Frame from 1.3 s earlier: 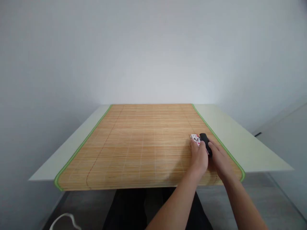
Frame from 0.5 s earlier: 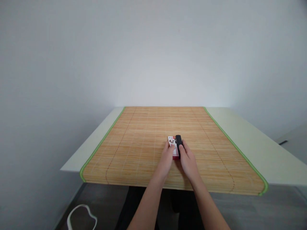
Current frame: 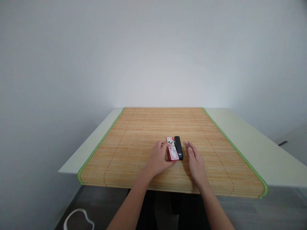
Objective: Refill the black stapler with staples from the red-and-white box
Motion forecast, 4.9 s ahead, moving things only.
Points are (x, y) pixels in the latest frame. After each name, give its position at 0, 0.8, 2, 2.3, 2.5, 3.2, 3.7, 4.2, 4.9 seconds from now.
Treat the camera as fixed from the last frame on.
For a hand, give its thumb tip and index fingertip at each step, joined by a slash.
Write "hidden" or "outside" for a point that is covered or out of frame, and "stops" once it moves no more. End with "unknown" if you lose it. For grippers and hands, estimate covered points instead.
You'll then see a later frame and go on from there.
black stapler: (178, 148) (178, 148) (178, 148) (179, 146) (178, 146) (176, 144) (166, 141) (177, 142) (180, 143)
small red-and-white staple box: (173, 152) (142, 136) (137, 135) stops
small red-and-white staple box: (173, 157) (142, 139) (148, 137) (140, 140) stops
white box with a dark picture: (170, 141) (170, 141) (170, 141) (171, 141) (155, 133) (144, 132) stops
left hand: (176, 161)/(173, 147) (147, 140)/(137, 137) (148, 138)/(147, 133) (172, 146)/(173, 134) (159, 136)/(159, 130) (167, 147)/(167, 136) (163, 146)/(164, 142) (164, 146)/(164, 142) (163, 152)/(168, 144)
right hand: (190, 149)/(188, 142) (186, 151)/(186, 143) (182, 151)/(185, 142) (178, 153)/(183, 143) (177, 153)/(183, 143) (180, 148)/(176, 141) (164, 145)/(163, 141) (190, 137)/(188, 134) (202, 151)/(200, 148)

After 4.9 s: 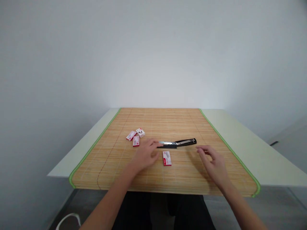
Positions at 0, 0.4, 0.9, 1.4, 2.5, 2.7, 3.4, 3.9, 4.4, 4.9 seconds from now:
silver strip of staples: hidden hidden hidden hidden (161, 143) (161, 142) (161, 143) (162, 145) (159, 160) (159, 163)
left hand: (159, 153)/(164, 145) (161, 164)/(163, 158) (162, 168)/(161, 158) (166, 170)/(164, 160) (160, 146)/(160, 143) (160, 146)/(159, 143) (160, 146)/(160, 143) (159, 145)/(159, 141) (158, 170)/(157, 159) (158, 169)/(157, 160)
right hand: (198, 151)/(196, 148) (185, 179)/(175, 168) (186, 179)/(173, 165) (180, 177)/(169, 167) (165, 140)/(170, 148) (164, 141)/(167, 147) (163, 140)/(167, 144) (165, 143)/(169, 147) (162, 158)/(161, 159) (160, 161)/(160, 160)

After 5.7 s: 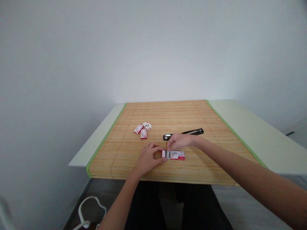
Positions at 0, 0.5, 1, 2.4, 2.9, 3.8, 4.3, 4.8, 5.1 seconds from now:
black stapler: (183, 134) (183, 134) (183, 134) (183, 134) (183, 134) (183, 135) (175, 134) (174, 135) (179, 136)
left hand: (166, 160)/(166, 151) (166, 160)/(165, 151) (167, 161)/(165, 151) (167, 159)/(166, 152) (172, 160)/(171, 154) (168, 140)/(167, 135) (169, 141)/(168, 135) (169, 141)/(168, 135) (159, 136)/(160, 130)
right hand: (170, 152)/(170, 153) (169, 153)/(167, 151) (172, 156)/(167, 156) (182, 159)/(178, 154) (180, 160)/(176, 155) (202, 134)/(201, 128) (176, 132)/(174, 128) (175, 139)/(171, 132) (182, 140)/(180, 131)

